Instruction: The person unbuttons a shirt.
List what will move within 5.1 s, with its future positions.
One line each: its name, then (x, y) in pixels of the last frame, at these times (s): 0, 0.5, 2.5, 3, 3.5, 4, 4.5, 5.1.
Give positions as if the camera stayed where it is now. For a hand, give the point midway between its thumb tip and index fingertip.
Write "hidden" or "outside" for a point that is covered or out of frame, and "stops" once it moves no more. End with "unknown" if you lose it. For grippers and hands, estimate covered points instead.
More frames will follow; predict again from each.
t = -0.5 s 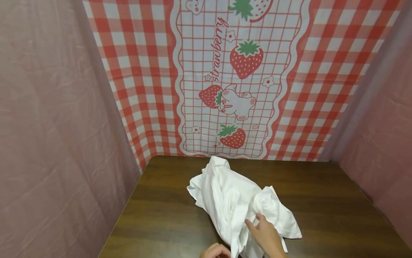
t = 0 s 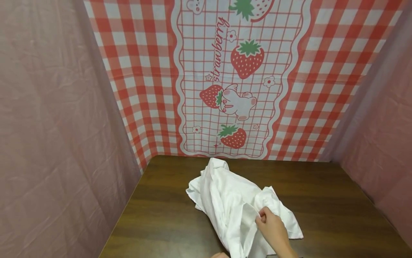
white button-up shirt: (239, 208) (240, 210) (239, 218) (239, 224) (245, 232) (245, 219) (238, 200) (240, 207)

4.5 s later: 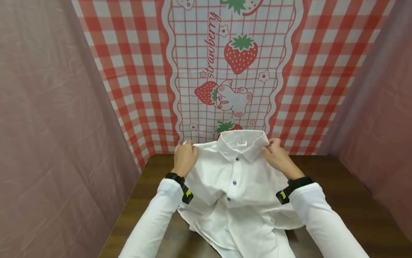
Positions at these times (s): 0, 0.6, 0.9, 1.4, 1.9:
white button-up shirt: (234, 196) (237, 203) (237, 202) (235, 204) (234, 206)
left hand: (200, 147) (200, 194) (199, 205) (189, 215) (178, 223)
right hand: (266, 145) (277, 205) (270, 226) (290, 228) (297, 225)

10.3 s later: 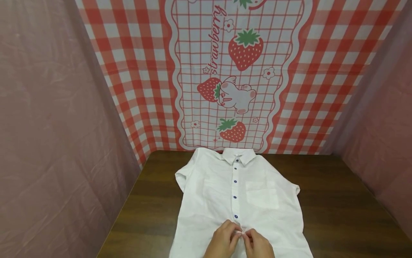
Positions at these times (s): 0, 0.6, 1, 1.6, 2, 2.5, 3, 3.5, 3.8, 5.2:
left hand: (245, 231) (239, 231) (234, 232) (228, 241) (228, 244) (233, 243) (245, 232) (242, 238) (237, 223) (243, 225)
right hand: (248, 233) (257, 231) (264, 239) (264, 232) (241, 223) (240, 211) (236, 211) (245, 219) (246, 220) (246, 223)

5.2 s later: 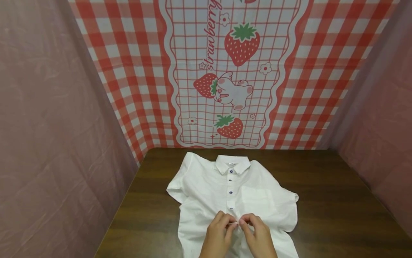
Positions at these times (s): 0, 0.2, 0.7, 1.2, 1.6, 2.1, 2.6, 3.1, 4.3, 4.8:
left hand: (240, 221) (240, 221) (239, 220) (236, 222) (228, 228) (229, 234) (228, 236) (226, 218) (242, 213) (242, 215)
right hand: (243, 219) (243, 218) (246, 217) (251, 218) (263, 226) (241, 216) (237, 216) (242, 202) (246, 212) (244, 213)

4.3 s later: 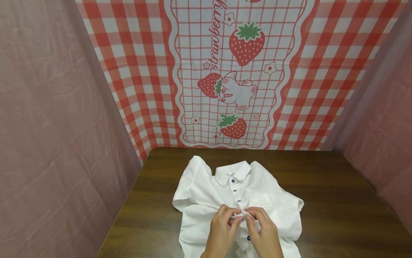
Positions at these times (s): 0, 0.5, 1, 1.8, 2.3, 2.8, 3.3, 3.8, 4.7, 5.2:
left hand: (245, 213) (246, 216) (246, 217) (239, 222) (234, 236) (236, 240) (235, 235) (240, 209) (243, 209) (244, 210)
right hand: (249, 213) (248, 214) (249, 214) (262, 217) (269, 227) (243, 222) (244, 218) (249, 206) (246, 211) (247, 210)

